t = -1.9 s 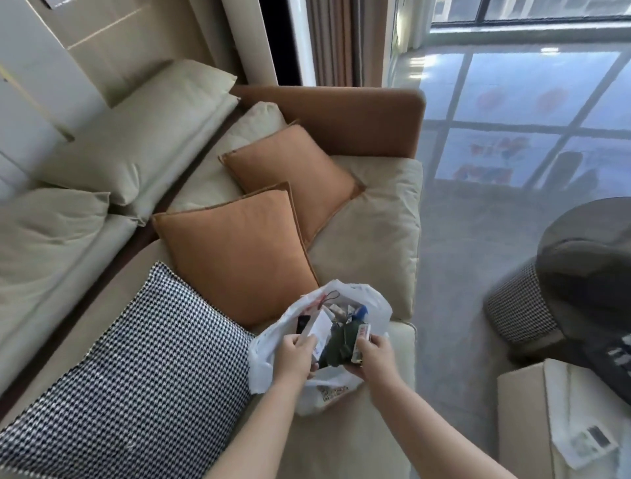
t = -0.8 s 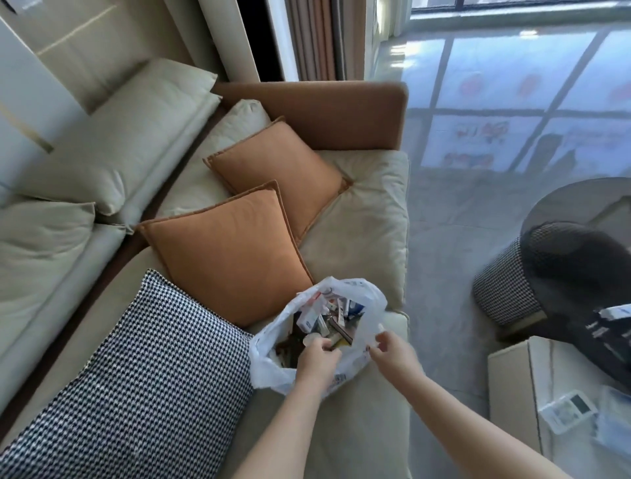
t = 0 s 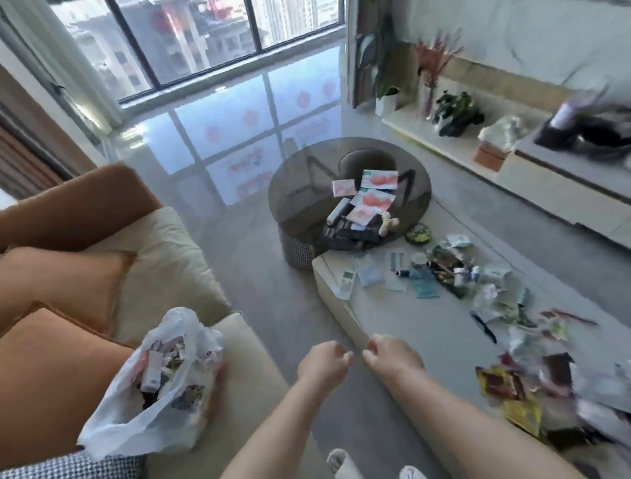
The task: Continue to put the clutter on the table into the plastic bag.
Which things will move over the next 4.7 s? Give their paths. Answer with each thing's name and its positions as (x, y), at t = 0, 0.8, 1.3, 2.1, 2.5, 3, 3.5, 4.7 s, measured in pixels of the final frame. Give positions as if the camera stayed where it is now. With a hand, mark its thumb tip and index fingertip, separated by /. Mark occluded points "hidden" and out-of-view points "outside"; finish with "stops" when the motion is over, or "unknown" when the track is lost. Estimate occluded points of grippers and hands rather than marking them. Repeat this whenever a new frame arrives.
black sunglasses: hidden (545, 467) (545, 467) (553, 460) (549, 464) (544, 465) (559, 466) outside
pink stick tube: hidden outside outside outside (599, 478) (593, 466) outside outside
purple battery pack: hidden (593, 475) (593, 475) (593, 475) (593, 475) (583, 469) outside outside
left hand: (351, 352)/(343, 360) (605, 474)/(590, 478) outside (538, 457)/(533, 449) (540, 459)/(538, 448) (536, 464)/(532, 450) (549, 465)/(542, 460) outside
right hand: (363, 347)/(368, 345) outside outside outside outside (571, 466)/(600, 477) outside outside

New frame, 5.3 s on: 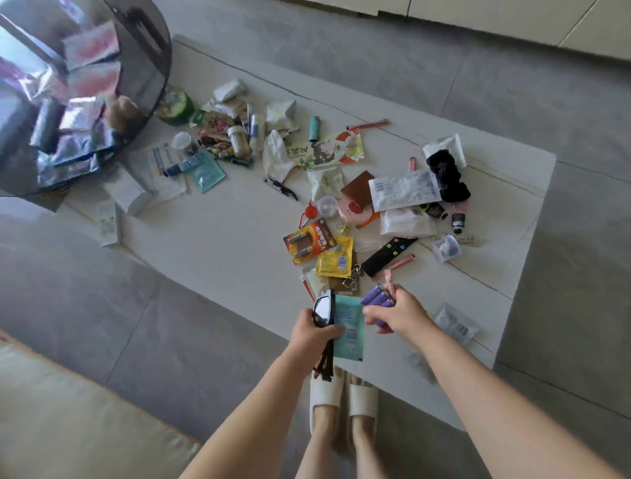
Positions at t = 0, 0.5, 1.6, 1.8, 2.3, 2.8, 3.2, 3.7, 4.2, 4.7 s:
black sunglasses: (324, 328) (108, 369) outside outside outside outside outside hidden hidden hidden
teal sachet: (348, 327) (148, 335) outside outside outside outside outside outside stops
pink stick tube: (389, 284) (184, 251) outside outside outside hidden hidden hidden hidden hidden
purple battery pack: (377, 300) (172, 288) outside outside outside outside outside hidden hidden hidden
left hand: (343, 329)/(327, 317) (113, 323)/(137, 328) outside outside outside outside outside outside outside outside
right hand: (367, 312)/(369, 303) (166, 307)/(173, 280) outside outside outside outside outside outside outside outside

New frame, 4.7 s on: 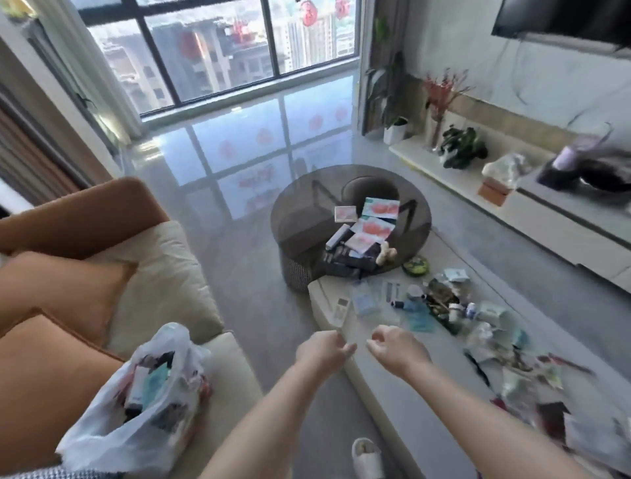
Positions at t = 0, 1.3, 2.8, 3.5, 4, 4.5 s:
left hand: (355, 341)/(343, 347) outside outside outside outside outside
right hand: (367, 337)/(371, 338) outside outside outside outside outside

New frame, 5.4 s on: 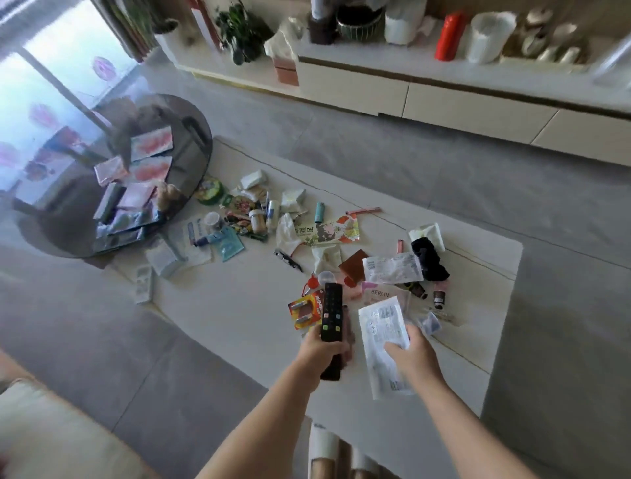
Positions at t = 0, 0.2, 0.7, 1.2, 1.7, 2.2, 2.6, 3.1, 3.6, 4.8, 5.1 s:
white barcode packet: (385, 347) (349, 337) (89, 359) outside outside outside outside outside outside hidden hidden
black remote control: (332, 330) (291, 322) (78, 371) outside outside outside outside outside outside hidden hidden
pink stick tube: (346, 331) (303, 327) (57, 373) outside outside outside outside outside outside hidden hidden
left hand: (350, 351)/(339, 331) (309, 338)/(301, 330) (66, 397)/(70, 384) outside outside outside outside outside outside outside (40, 325)/(54, 318)
right hand: (390, 345)/(393, 332) (351, 332)/(354, 321) (123, 346)/(118, 330) outside outside outside outside outside outside outside (64, 318)/(87, 311)

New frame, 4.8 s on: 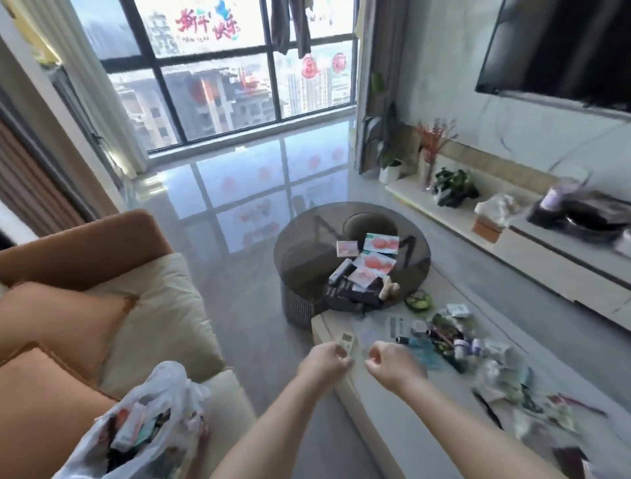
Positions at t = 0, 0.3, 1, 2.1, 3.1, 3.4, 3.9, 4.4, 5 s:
left hand: (350, 357)/(347, 357) (462, 396)/(450, 390) outside outside outside outside outside outside outside
right hand: (365, 354)/(368, 354) (484, 403)/(485, 402) outside outside outside outside outside outside outside

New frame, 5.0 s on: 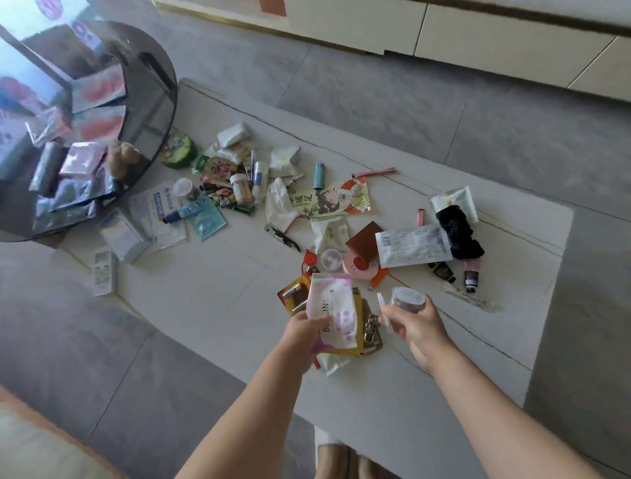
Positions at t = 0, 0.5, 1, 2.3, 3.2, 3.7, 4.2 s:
pink and white wipes pack: (332, 311) (184, 333) outside outside outside outside outside
small lidded plastic cup: (407, 300) (315, 267) (60, 319) outside outside stops
yellow sachet: (354, 326) (181, 392) outside outside outside outside outside
small clear vial: (384, 311) (213, 363) outside hidden hidden hidden hidden
left hand: (331, 319)/(328, 315) (141, 388)/(150, 377) outside outside outside outside outside
right hand: (381, 309)/(394, 295) (217, 348)/(232, 320) outside outside outside outside outside

